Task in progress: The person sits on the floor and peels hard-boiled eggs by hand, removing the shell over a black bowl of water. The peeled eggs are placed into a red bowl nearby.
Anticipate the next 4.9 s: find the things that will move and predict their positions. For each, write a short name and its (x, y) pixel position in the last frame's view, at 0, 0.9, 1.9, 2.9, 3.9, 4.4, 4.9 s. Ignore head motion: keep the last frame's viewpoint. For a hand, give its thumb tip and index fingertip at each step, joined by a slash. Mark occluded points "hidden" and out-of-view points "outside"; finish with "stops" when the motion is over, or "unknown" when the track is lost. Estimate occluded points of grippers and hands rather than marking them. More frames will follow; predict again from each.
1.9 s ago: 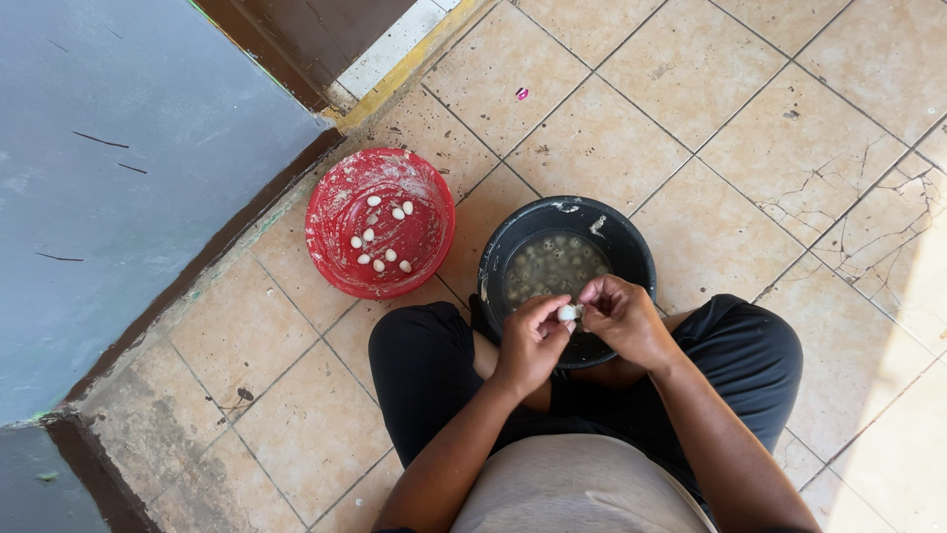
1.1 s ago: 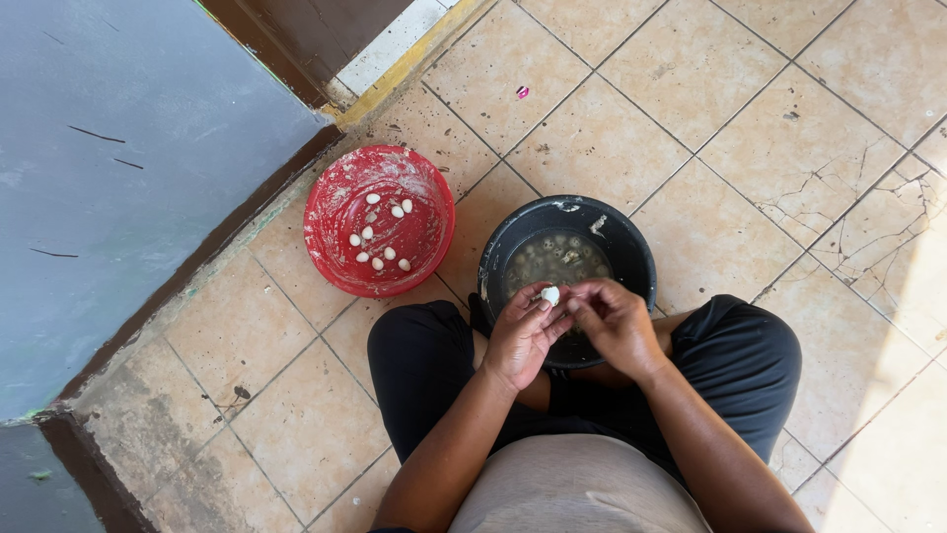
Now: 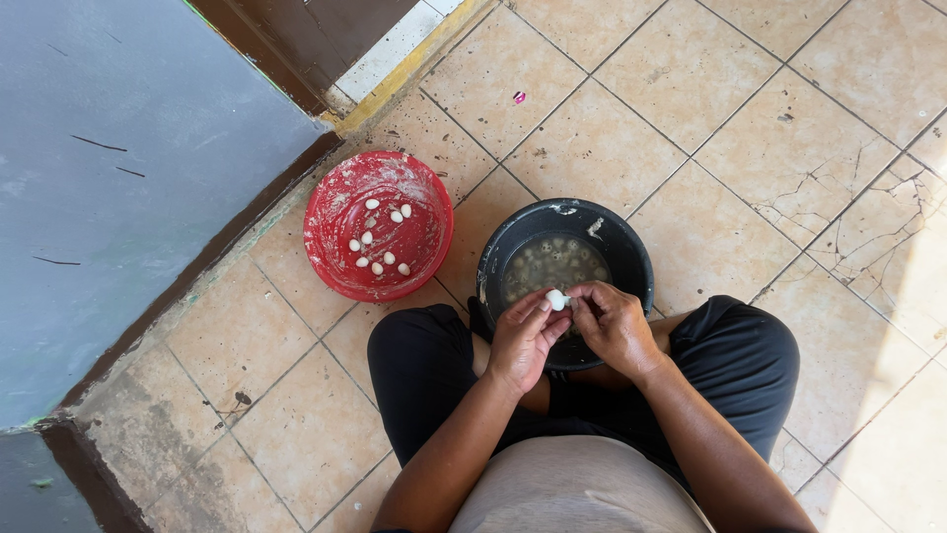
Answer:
small boiled quail egg: (556, 299) (560, 315) hidden (361, 201) stops
small boiled quail egg: hidden hidden hidden hidden (563, 303) (525, 333) (527, 333)
left hand: (547, 301)/(556, 291) (564, 323)/(567, 298) (442, 256)/(429, 239) unknown
right hand: (572, 302)/(571, 294) (567, 317)/(570, 306) (575, 275)/(562, 255) (548, 309)/(542, 298) (563, 300)/(570, 285) (529, 329)/(525, 329) (523, 340)/(520, 329)

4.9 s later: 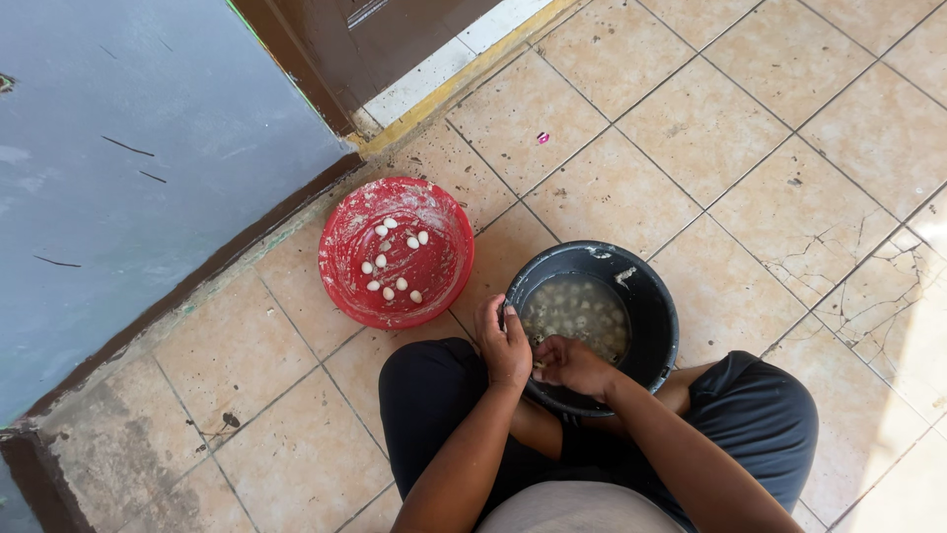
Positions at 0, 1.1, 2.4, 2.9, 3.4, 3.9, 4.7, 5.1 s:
small boiled quail egg: (539, 367) (634, 318) (583, 314) (583, 313) (584, 320) (582, 325) (585, 315) (591, 323)
left hand: (508, 308)/(503, 295) (561, 321)/(561, 294) (584, 319)/(581, 299) (581, 321)/(581, 301) (573, 321)/(579, 307) (580, 327)/(580, 311) (582, 324)/(582, 304) (592, 331)/(594, 318)
right hand: (535, 375)/(531, 362) (627, 324)/(626, 310) (595, 318)/(596, 307) (597, 318)/(599, 307) (607, 314)/(606, 307) (593, 324)/(594, 313) (593, 317)/(586, 308) (600, 317)/(599, 309)

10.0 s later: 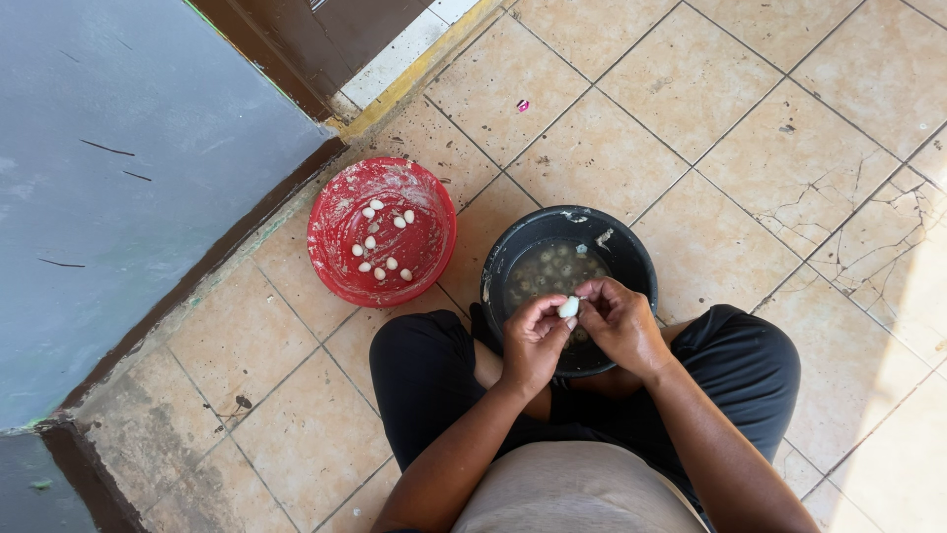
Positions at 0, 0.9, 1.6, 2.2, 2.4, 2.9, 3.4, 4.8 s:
small boiled quail egg: (568, 306) (569, 315) (555, 310) (561, 313) (563, 311) (555, 307) (560, 318) (415, 254)
left hand: (573, 319)/(569, 300) (568, 320)/(578, 300) (551, 306)/(548, 302) (558, 310)/(555, 308) (552, 307)/(561, 301) (558, 312)/(559, 296) (570, 327)/(569, 302) (425, 246)/(410, 243)
right hand: (578, 307)/(575, 296) (584, 315)/(579, 310) (566, 319)/(569, 304) (572, 309)/(570, 303) (578, 306)/(570, 302) (587, 309)/(580, 294) (575, 312)/(569, 303) (597, 307)/(595, 307)

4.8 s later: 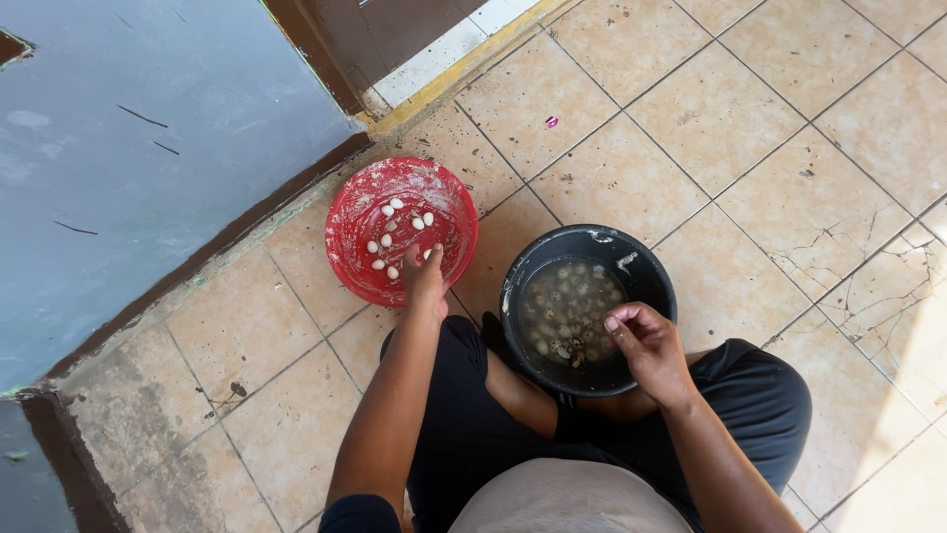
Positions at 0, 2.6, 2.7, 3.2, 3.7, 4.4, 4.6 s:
small boiled quail egg: hidden hidden hidden (606, 329) (579, 311) stops
left hand: (439, 247)/(423, 243) outside (580, 393)/(598, 361) (559, 333)/(560, 314) (565, 317)/(567, 300) (578, 320)/(576, 301) (577, 318)/(576, 299)
right hand: (609, 323)/(607, 323) (551, 324)/(548, 310) (563, 316)/(560, 301) (603, 333)/(613, 318) (592, 306)/(584, 304) (583, 314)/(587, 305) (583, 316)/(588, 308)

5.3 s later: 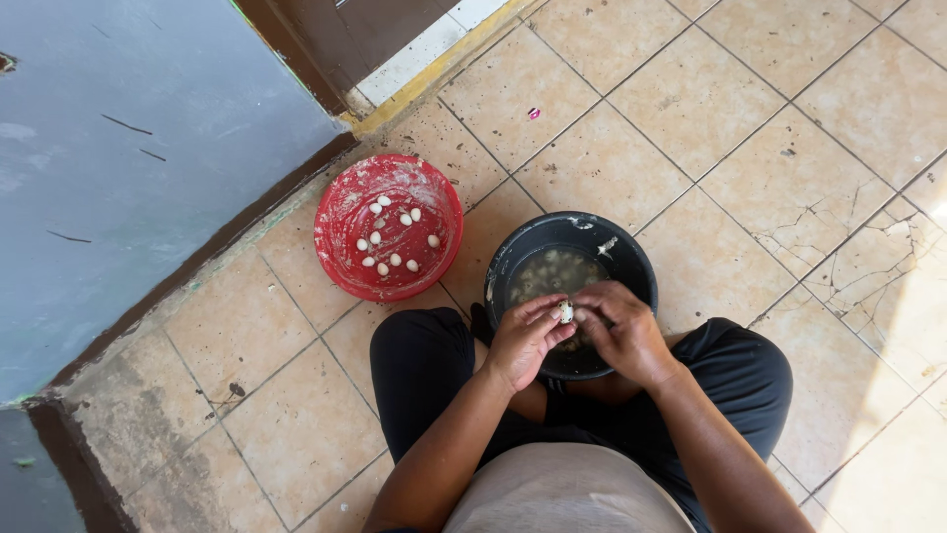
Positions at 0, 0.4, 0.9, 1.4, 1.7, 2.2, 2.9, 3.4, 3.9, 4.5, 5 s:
left hand: (558, 313)/(568, 302) (563, 315)/(570, 307) (563, 316)/(575, 306) (548, 308)/(555, 296) (557, 316)/(562, 301) (554, 310)/(561, 301) (566, 321)/(565, 294) (573, 327)/(569, 304) stops

